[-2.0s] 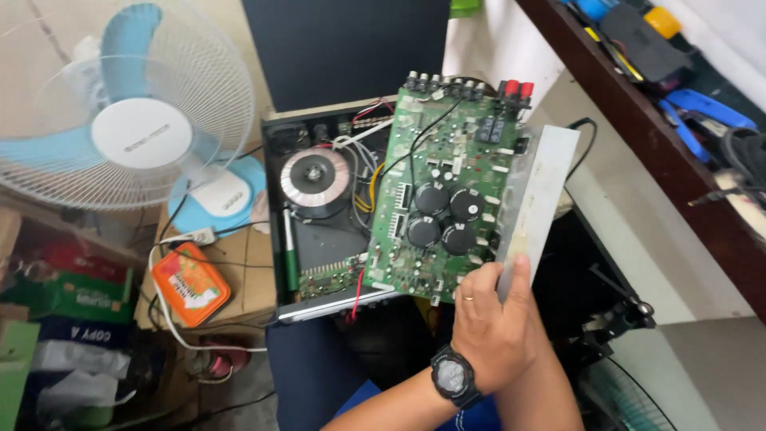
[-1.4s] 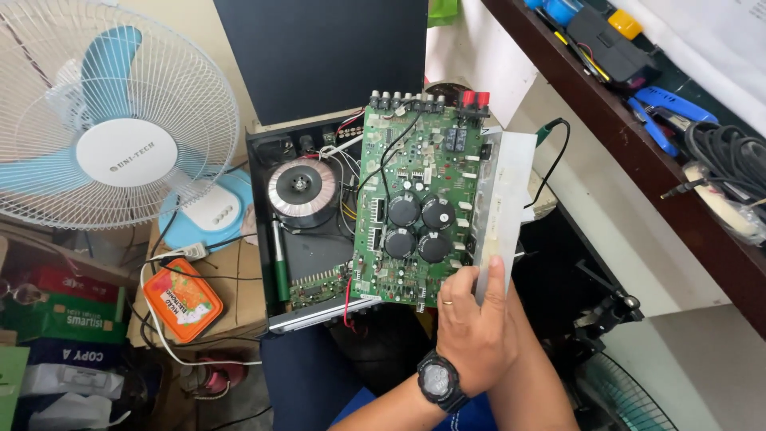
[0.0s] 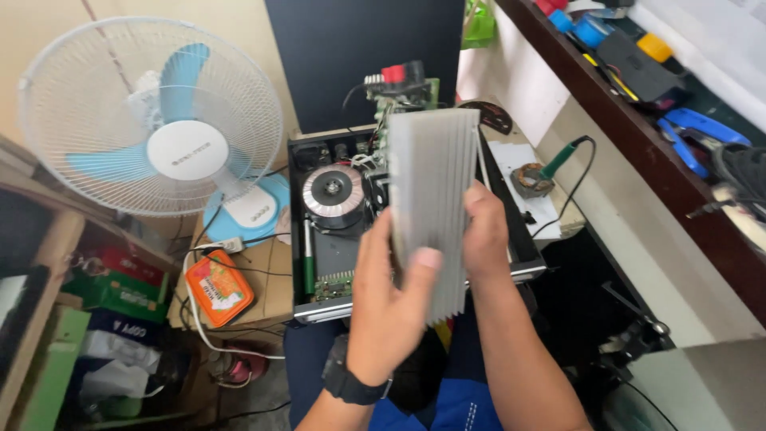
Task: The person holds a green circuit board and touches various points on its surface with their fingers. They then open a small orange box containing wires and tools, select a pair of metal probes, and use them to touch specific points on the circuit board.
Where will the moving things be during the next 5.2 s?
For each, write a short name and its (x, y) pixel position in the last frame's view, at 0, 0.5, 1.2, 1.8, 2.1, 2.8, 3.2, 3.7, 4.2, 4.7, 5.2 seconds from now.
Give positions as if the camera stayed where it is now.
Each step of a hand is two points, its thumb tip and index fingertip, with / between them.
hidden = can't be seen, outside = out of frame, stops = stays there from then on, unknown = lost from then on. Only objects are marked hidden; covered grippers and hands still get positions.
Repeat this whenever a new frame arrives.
green circuit board with heatsink: (419, 192) (336, 198) (336, 202) (341, 201) (345, 201) (348, 207) (351, 210) (357, 217) (361, 217) stops
left hand: (429, 253)/(395, 207) (273, 273)/(312, 261) (270, 276)/(302, 240) (270, 270)/(306, 255) (276, 267)/(309, 235) (287, 270)/(316, 253) (286, 269)/(311, 240) (287, 267)/(313, 238) stops
right hand: (470, 192)/(442, 197) (301, 299)/(316, 243) (332, 295)/(329, 248) (364, 261)/(330, 237) (356, 266)/(328, 242) (319, 303)/(321, 254) (354, 270)/(336, 244) (359, 266)/(331, 256) (353, 257)/(330, 241) (369, 254)/(335, 248) (372, 247)/(339, 240)

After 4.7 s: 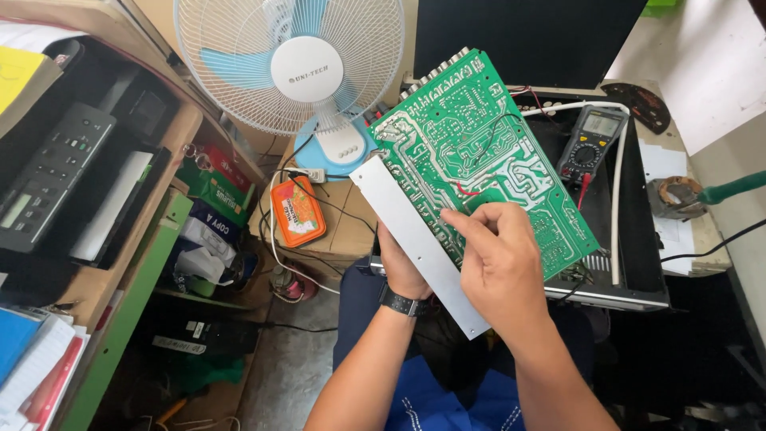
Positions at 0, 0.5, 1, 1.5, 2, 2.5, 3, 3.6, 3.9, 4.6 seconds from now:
left hand: (380, 212)/(413, 191) (380, 209)/(413, 190) (380, 206)/(415, 187) (381, 205)/(417, 187) (382, 202)/(419, 185) (387, 193)/(427, 179) stops
right hand: (478, 227)/(445, 211) (484, 222)/(452, 204) (486, 222)/(446, 207) (483, 223)/(444, 209) (478, 236)/(445, 215) (508, 236)/(477, 214) (494, 239)/(474, 221) (514, 239)/(477, 222) (508, 242)/(464, 224) (494, 248)/(453, 234)

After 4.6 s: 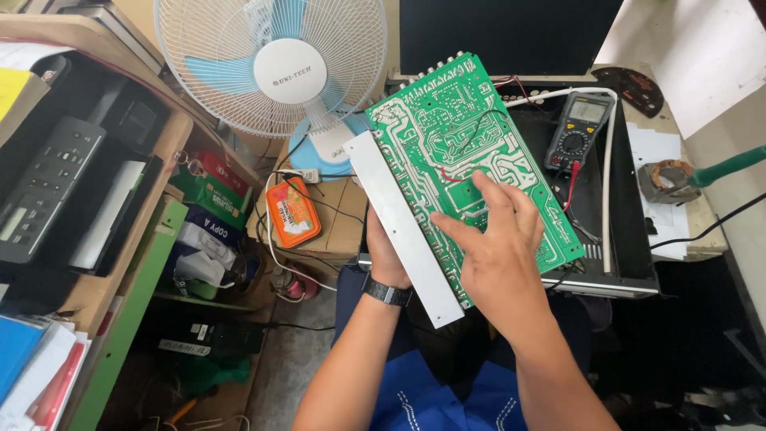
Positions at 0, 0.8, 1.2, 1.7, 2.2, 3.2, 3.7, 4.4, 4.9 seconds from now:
left hand: (374, 184)/(410, 174) (378, 189)/(411, 181) (376, 188)/(417, 180) (378, 195)/(416, 190) (376, 192)/(416, 185) (384, 184)/(422, 183) stops
right hand: (480, 235)/(438, 223) (451, 226)/(460, 223) (453, 228)/(468, 230) (453, 229)/(468, 229) (452, 227)/(465, 226) (446, 209)/(450, 211) stops

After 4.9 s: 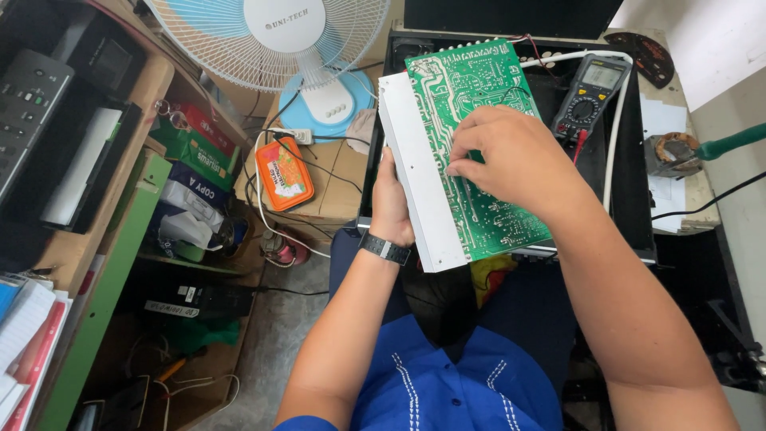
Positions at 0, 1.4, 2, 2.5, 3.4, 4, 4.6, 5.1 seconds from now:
green circuit board with heatsink: (470, 152) (472, 156) (472, 156) (473, 156) (487, 163) (499, 177) (504, 181) (504, 182)
left hand: (389, 139)/(428, 139) (395, 147)/(427, 147) (395, 148)/(428, 147) (397, 149)/(431, 148) (413, 147)/(457, 150) (417, 146)/(469, 154) (416, 149)/(470, 162) (415, 152)/(451, 175)
right hand: (453, 165)/(457, 168) (452, 163)/(454, 169) (451, 163)/(454, 169) (448, 166)/(455, 170) (501, 196)/(465, 190) (502, 202)/(471, 204) (510, 205)/(472, 207) (525, 201)/(474, 210)

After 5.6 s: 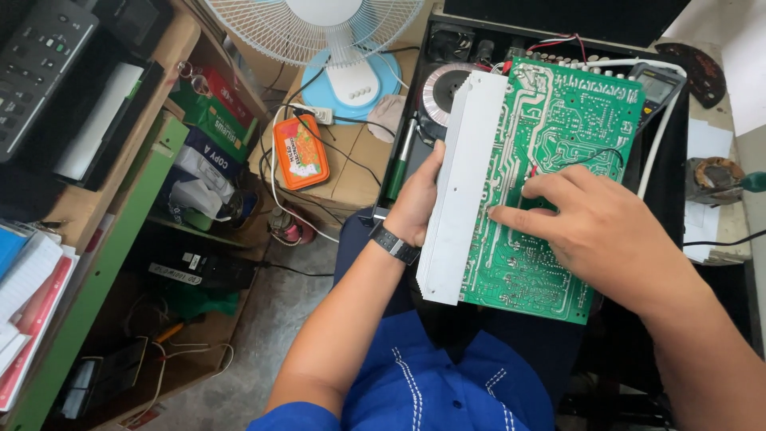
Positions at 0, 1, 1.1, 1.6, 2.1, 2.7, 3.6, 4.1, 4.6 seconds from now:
green circuit board with heatsink: (531, 187) (509, 90) (515, 70) (494, 100) (487, 108) (490, 110) (476, 110) (465, 115) (540, 146)
left hand: (442, 144)/(476, 173) (444, 42)/(482, 50) (442, 16)/(498, 39) (486, 82)/(435, 64) (475, 98)/(434, 70) (472, 103)/(428, 78) (452, 159)/(416, 104) (424, 173)/(407, 134) (350, 187)/(345, 175)
right hand: (558, 210)/(500, 213) (627, 97)/(626, 78) (645, 70)/(631, 58) (546, 133)/(565, 108) (519, 147)/(552, 106) (523, 147)/(549, 108) (551, 155)/(571, 127) (642, 197)/(630, 188) (383, 275)/(373, 264)

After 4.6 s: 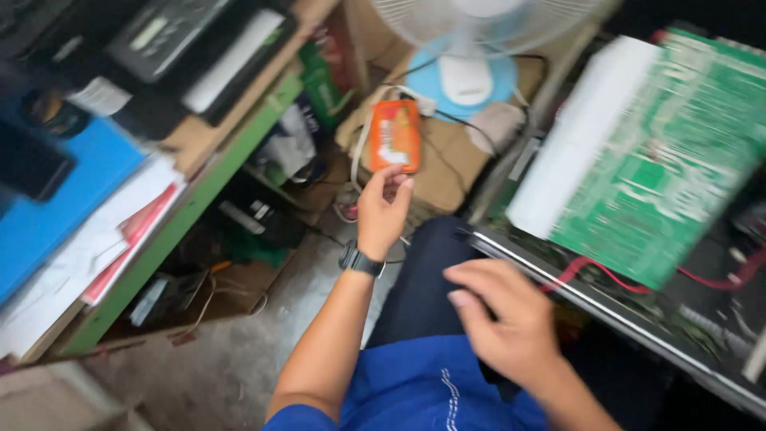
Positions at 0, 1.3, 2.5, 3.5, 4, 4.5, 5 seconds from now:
orange box lid: (394, 136) (363, 151) (370, 151) (377, 125) (410, 168) (411, 201) (421, 162)
small box of wires and tools: (394, 141) (371, 157) (377, 155) (379, 153) (379, 153) (383, 155) (376, 155)
left hand: (409, 183)/(403, 169) (362, 186)/(356, 179) (345, 175)/(362, 180) (364, 180)/(361, 174) (360, 179)/(355, 173) (361, 176)/(357, 177) (357, 180)/(350, 177)
right hand: (459, 290)/(449, 277) (363, 198)/(369, 188) (357, 182)/(364, 178) (394, 159)/(394, 153) (424, 204)/(436, 188) (418, 234)/(436, 211) (435, 194)/(438, 177)

